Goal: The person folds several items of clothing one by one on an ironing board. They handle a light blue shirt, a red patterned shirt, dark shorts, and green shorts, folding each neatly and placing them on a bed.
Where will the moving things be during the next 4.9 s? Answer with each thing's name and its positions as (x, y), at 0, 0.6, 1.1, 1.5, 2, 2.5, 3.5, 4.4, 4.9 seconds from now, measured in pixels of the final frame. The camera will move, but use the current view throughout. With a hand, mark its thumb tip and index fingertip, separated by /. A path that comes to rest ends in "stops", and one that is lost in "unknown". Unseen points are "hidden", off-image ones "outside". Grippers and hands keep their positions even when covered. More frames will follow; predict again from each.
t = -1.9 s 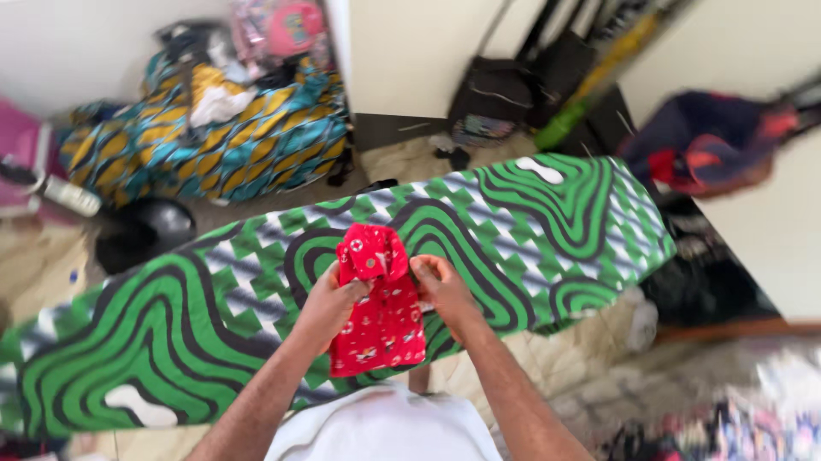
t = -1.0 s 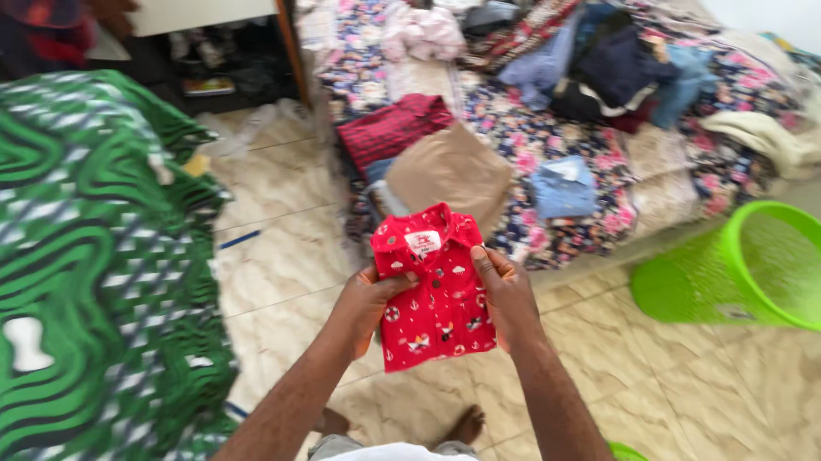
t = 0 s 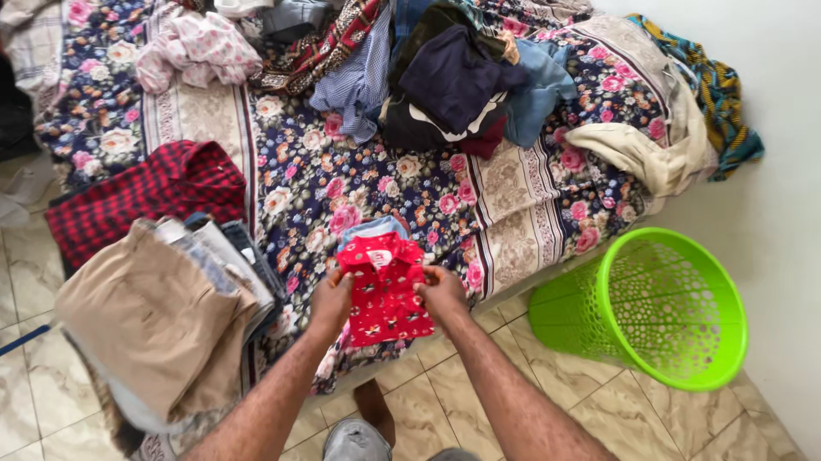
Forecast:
red patterned shirt: (385, 291) (391, 195) (391, 195) (391, 195) (391, 195) (391, 195) hidden hidden hidden
small navy pants: (455, 79) (455, 79) (465, 44) (476, 40) (512, 93) (389, 437) outside outside outside
left hand: (351, 273)/(356, 268) (390, 186)/(373, 181) (432, 133)/(423, 133) (445, 138)/(437, 150) (487, 92)/(487, 91) outside/(270, 449) outside outside outside
right hand: (416, 286)/(419, 270) (445, 177)/(449, 170) (465, 107)/(460, 102) (472, 67)/(462, 62) (532, 88)/(513, 64) (355, 361)/(329, 356) outside outside outside

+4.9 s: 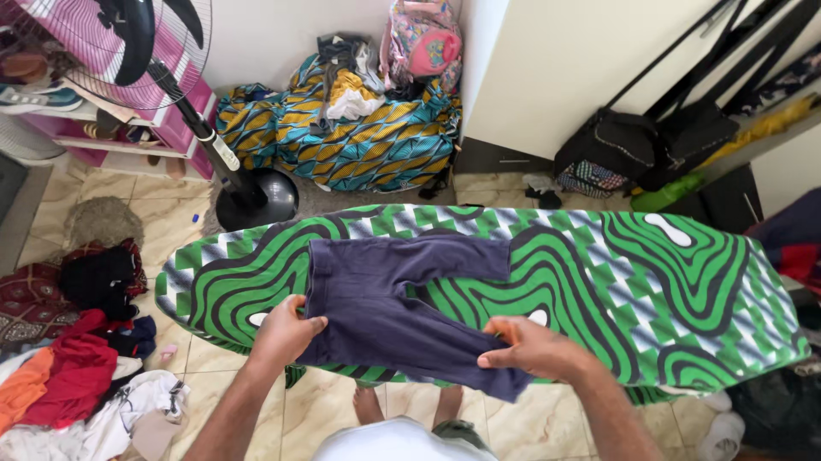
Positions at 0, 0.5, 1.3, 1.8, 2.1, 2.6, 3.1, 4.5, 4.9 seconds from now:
small navy pants: (398, 301) (396, 291) (404, 278) (420, 314) (417, 312) (421, 313) (427, 284) (421, 289) (430, 291)
left hand: (328, 318)/(301, 296) (324, 255)/(295, 257) (334, 227)/(327, 220) (321, 333)/(331, 327) (324, 343)/(334, 321) (320, 305)/(320, 289) (344, 261)/(338, 240) (401, 295)/(397, 290) (420, 310)/(421, 275)
right hand: (484, 362)/(488, 351) (491, 267)/(507, 269) (499, 253)/(505, 241) (535, 328)/(524, 316) (508, 354)/(503, 323) (534, 325)/(528, 316) (517, 268)/(525, 264) (399, 340)/(410, 308) (439, 367)/(433, 342)

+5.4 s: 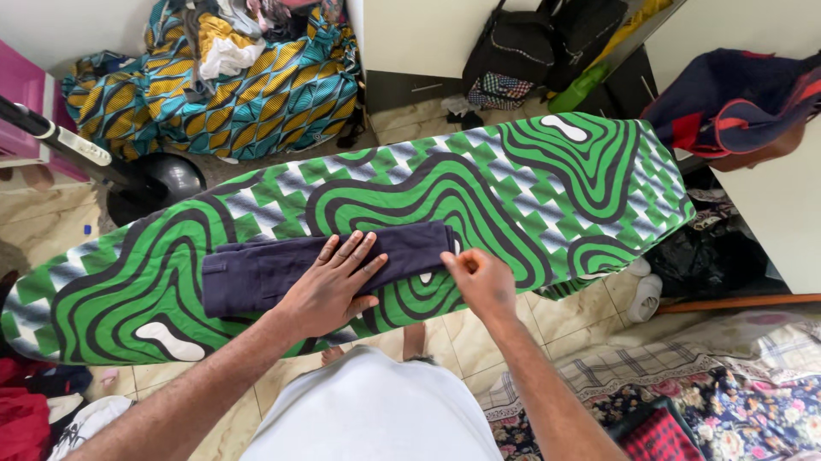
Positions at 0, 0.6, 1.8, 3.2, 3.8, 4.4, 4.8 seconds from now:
small navy pants: (327, 266) (317, 273) (278, 296) (317, 286) (311, 283) (329, 289) (331, 286)
left hand: (377, 302)/(383, 255) (399, 315)/(396, 262) (322, 319)/(331, 276) (361, 276)/(350, 258) (369, 248)/(372, 235) (307, 274)/(295, 241) (354, 321)/(351, 284)
right hand: (444, 260)/(459, 267) (424, 263)/(453, 257) (361, 293)/(380, 256) (378, 293)/(389, 260) (357, 297)/(374, 261) (359, 293)/(376, 252) (374, 288)/(393, 264)

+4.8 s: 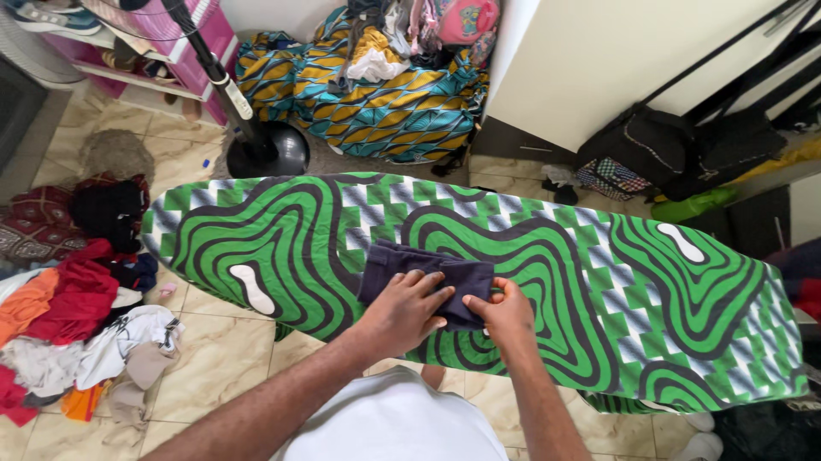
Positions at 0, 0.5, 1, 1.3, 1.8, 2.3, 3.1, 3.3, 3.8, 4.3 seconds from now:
small navy pants: (426, 282) (409, 273) (402, 266) (399, 268) (426, 277) (482, 325) outside outside outside outside
left hand: (444, 321)/(451, 286) (431, 270)/(426, 304) (393, 262)/(380, 262) (385, 255)/(364, 255) (411, 258)/(393, 253) (497, 295)/(497, 281) outside outside outside outside
right hand: (463, 296)/(484, 279) (437, 292)/(456, 264) (404, 289)/(429, 240) (389, 304)/(415, 250) (433, 280)/(456, 242) (498, 339)/(505, 324) outside outside outside outside

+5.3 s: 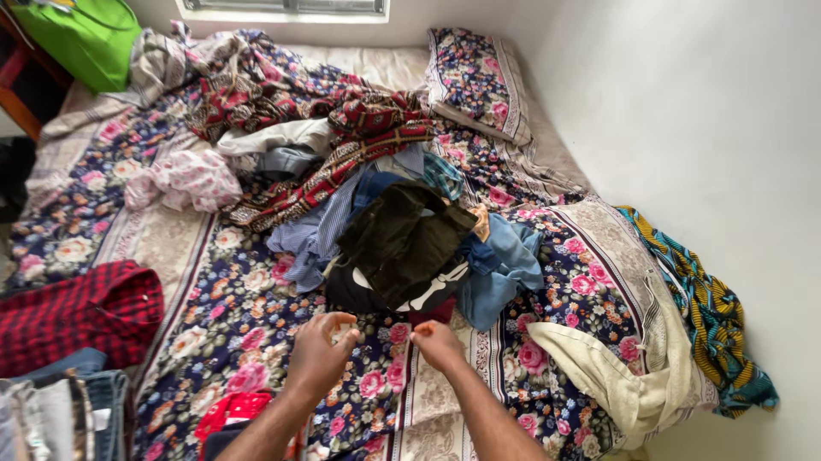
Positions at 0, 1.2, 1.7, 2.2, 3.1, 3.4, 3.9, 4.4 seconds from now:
left hand: (356, 334)/(348, 325) (327, 352)/(325, 347) (352, 361)/(351, 354) (349, 346)/(316, 305) unknown
right hand: (413, 337)/(419, 334) (419, 274)/(415, 278) (403, 302)/(408, 313) (397, 218)/(396, 224) unknown

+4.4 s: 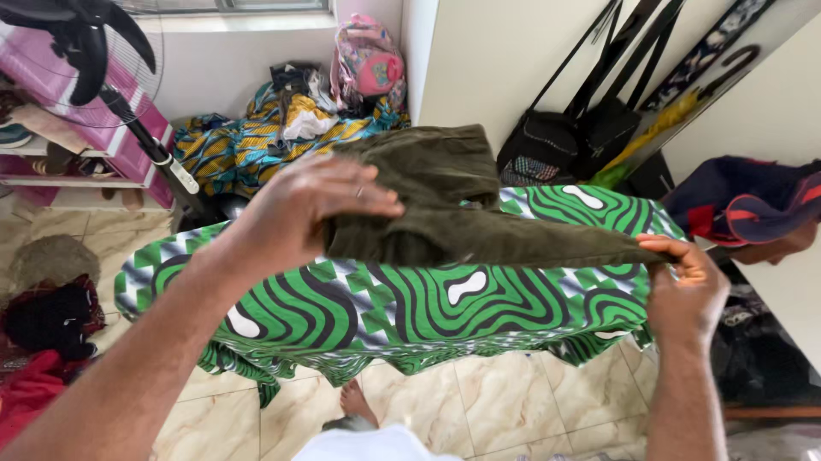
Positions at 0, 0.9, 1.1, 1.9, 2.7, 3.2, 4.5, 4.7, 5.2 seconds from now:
olive green pants: (443, 211) (401, 312) (405, 309) (384, 314) (395, 334) (383, 333) (371, 328) (371, 329) (363, 329)
left hand: (365, 230)/(392, 209) (329, 283)/(292, 279) (324, 286)/(288, 281) (296, 283)/(292, 265) (310, 353)/(307, 336) (326, 318)/(299, 292) (426, 360)/(429, 310) (435, 378)/(435, 318) (435, 404)/(456, 328)
right hand: (647, 258)/(646, 244) (473, 240)/(492, 246) (484, 246)/(503, 255) (503, 272)/(506, 266) (501, 317)/(484, 309) (407, 329)/(429, 284) (480, 317)/(487, 317) (482, 320)/(482, 308) (469, 329)/(466, 301)

